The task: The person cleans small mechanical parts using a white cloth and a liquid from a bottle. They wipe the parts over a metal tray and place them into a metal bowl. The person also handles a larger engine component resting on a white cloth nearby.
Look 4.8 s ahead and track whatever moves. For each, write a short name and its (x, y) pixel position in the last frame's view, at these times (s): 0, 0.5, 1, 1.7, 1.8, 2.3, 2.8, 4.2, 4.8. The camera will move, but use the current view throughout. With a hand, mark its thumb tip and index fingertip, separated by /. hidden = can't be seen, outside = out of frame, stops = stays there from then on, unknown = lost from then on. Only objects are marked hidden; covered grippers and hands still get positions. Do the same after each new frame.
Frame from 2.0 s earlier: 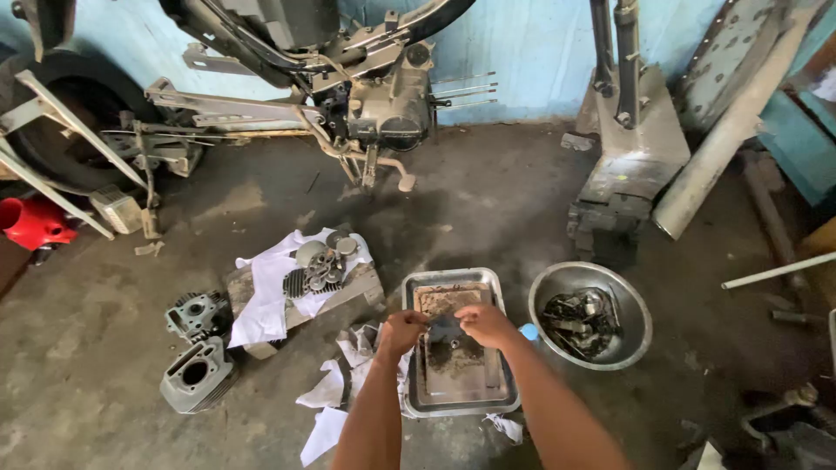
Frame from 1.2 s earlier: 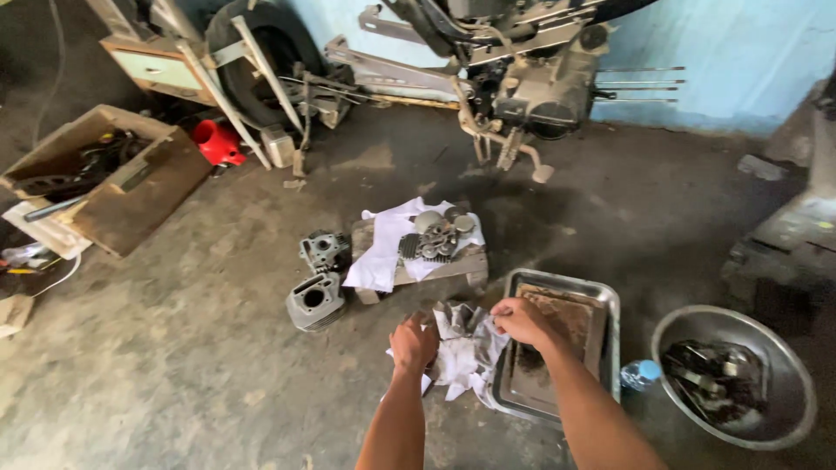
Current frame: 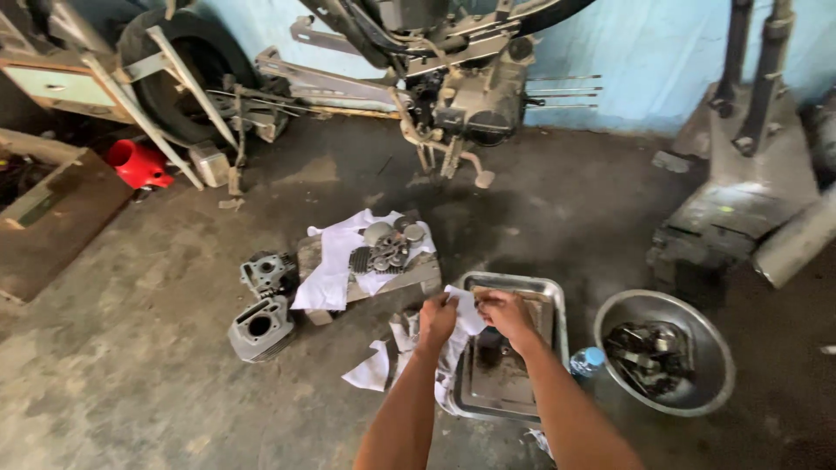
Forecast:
small white cloth scrap: (464, 315) (546, 309) (546, 308) (538, 307) (535, 306) (535, 300) (548, 275) (554, 226) (598, 215)
small metal ring part: (478, 302) hidden hidden hidden hidden (527, 291) hidden hidden (550, 228)
left hand: (456, 297)/(452, 295) (529, 289)/(529, 287) (537, 294)/(535, 287) (524, 296)/(519, 291) (524, 295)/(519, 292) (515, 291)/(517, 294) (541, 266)/(539, 257) (531, 237)/(533, 232) (544, 228)/(543, 223)
right hand: (478, 304)/(479, 297) (533, 298)/(537, 289) (552, 298)/(541, 301) (526, 297)/(531, 293) (524, 300)/(529, 294) (531, 289)/(535, 286) (551, 255)/(553, 262) (542, 238)/(540, 232) (554, 227)/(550, 224)

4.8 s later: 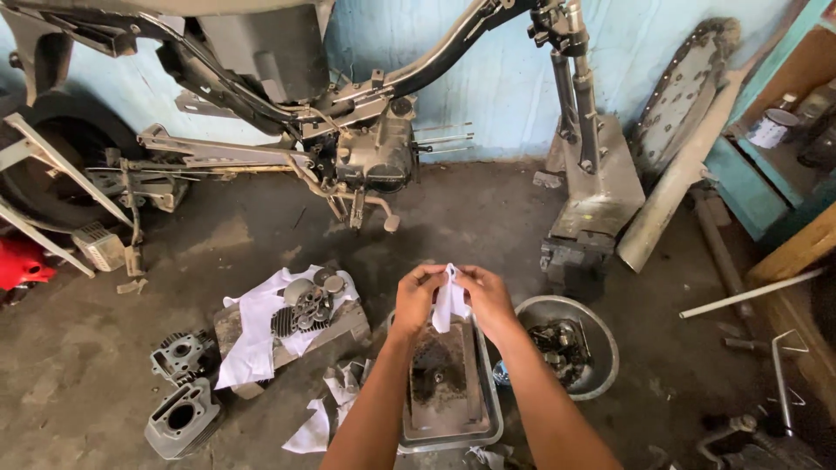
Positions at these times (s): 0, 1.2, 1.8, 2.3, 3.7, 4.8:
small white cloth scrap: (449, 299) (434, 314) (431, 329) (431, 318) (436, 324) (441, 319)
small metal ring part: (452, 275) hidden (440, 303) hidden (445, 303) hidden
left hand: (446, 277)/(446, 270) (442, 296)/(439, 283) (438, 298)/(439, 293) (435, 297)/(441, 289) (443, 306)/(444, 296) (437, 311)/(435, 301)
right hand: (454, 274)/(452, 272) (441, 290)/(443, 280) (443, 304)/(439, 296) (439, 305)/(444, 290) (448, 299)/(449, 291) (439, 301)/(439, 293)

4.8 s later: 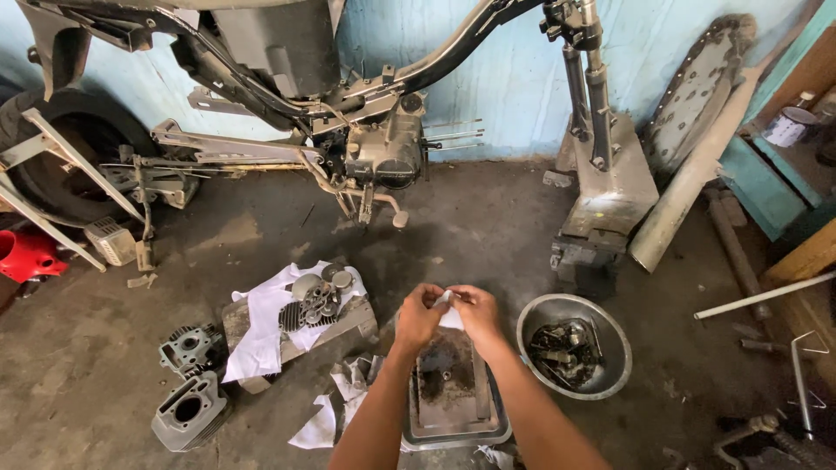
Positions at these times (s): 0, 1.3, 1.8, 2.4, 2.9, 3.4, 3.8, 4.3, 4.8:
small white cloth scrap: (449, 315) (442, 324) (438, 340) (430, 336) (430, 338) (435, 345) (436, 344) (434, 339) (442, 334)
left hand: (446, 307)/(444, 296) (443, 303)/(444, 290) (442, 319)/(442, 307) (437, 310)/(434, 306) (432, 314)/(431, 311) (435, 324)/(437, 315) (435, 318)/(436, 313) (432, 308)/(429, 315) (440, 314)/(435, 307)
right hand: (447, 296)/(447, 288) (447, 296)/(449, 289) (452, 311)/(442, 303) (444, 312)/(431, 302) (439, 316)/(435, 312) (443, 316)/(441, 314) (441, 317)/(438, 312) (438, 318)/(436, 310) (443, 316)/(443, 308)

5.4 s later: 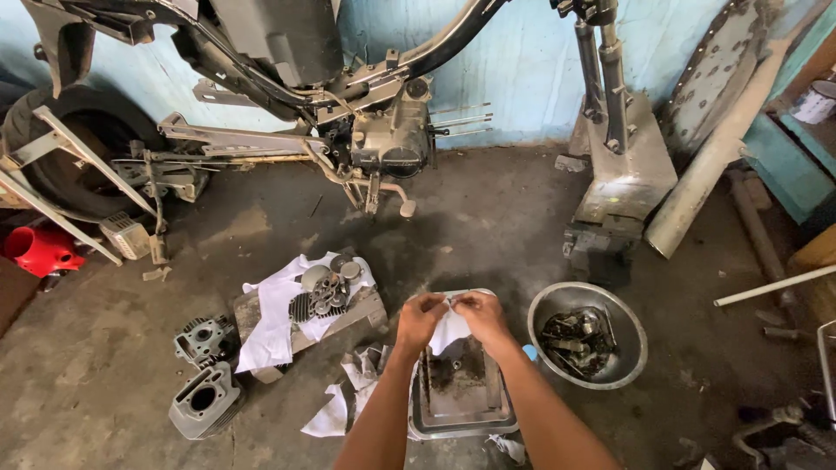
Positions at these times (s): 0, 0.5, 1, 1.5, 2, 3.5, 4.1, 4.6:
left hand: (446, 309)/(445, 300) (439, 315)/(440, 305) (446, 308)/(445, 304) (443, 303)/(440, 299) (447, 311)/(451, 301) (459, 322)/(457, 311) (454, 317)/(453, 308) (456, 308)/(454, 299)
right hand: (451, 307)/(452, 301) (448, 314)/(448, 302) (452, 306)/(452, 297) (450, 304)/(449, 297) (455, 309)/(458, 297) (462, 314)/(463, 307) (460, 310)/(465, 309) (463, 295)/(466, 300)

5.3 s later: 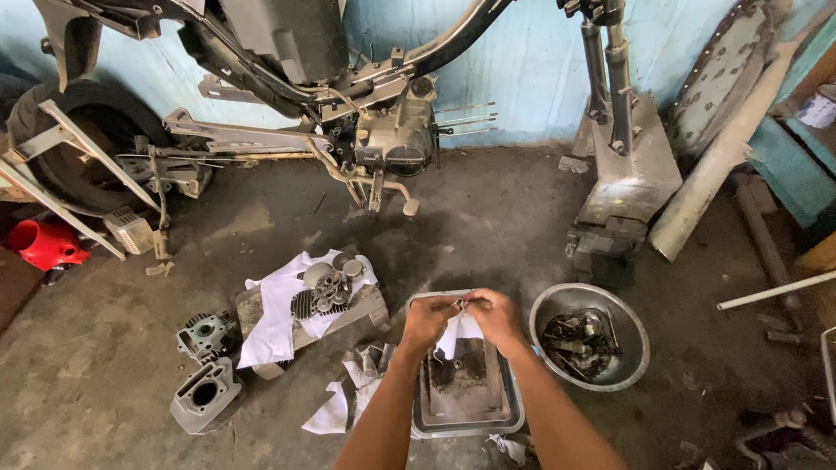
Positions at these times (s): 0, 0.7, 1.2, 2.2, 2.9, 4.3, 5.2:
left hand: (455, 314)/(454, 304) (460, 319)/(462, 307) (461, 318)/(461, 308) (448, 299)/(451, 294) (457, 307)/(457, 294) (455, 313)/(453, 308) (455, 322)/(451, 316)

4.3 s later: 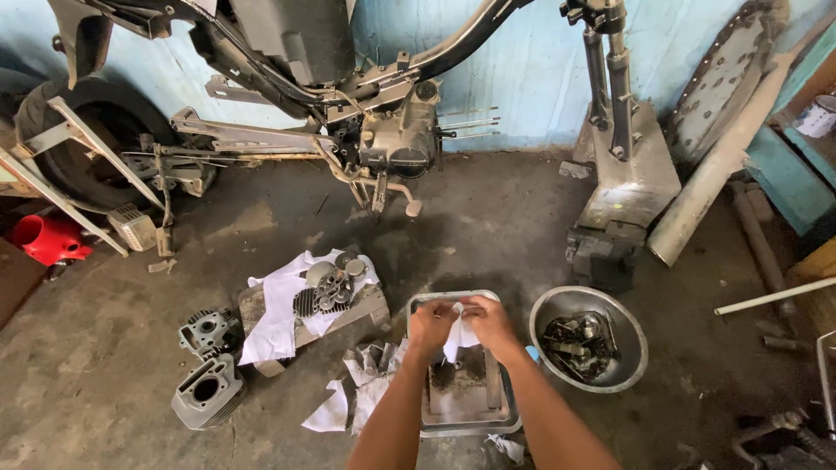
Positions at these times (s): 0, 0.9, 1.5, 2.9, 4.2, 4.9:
small white cloth scrap: (458, 334) (457, 339) (448, 344) (443, 344) (458, 324) (458, 337)

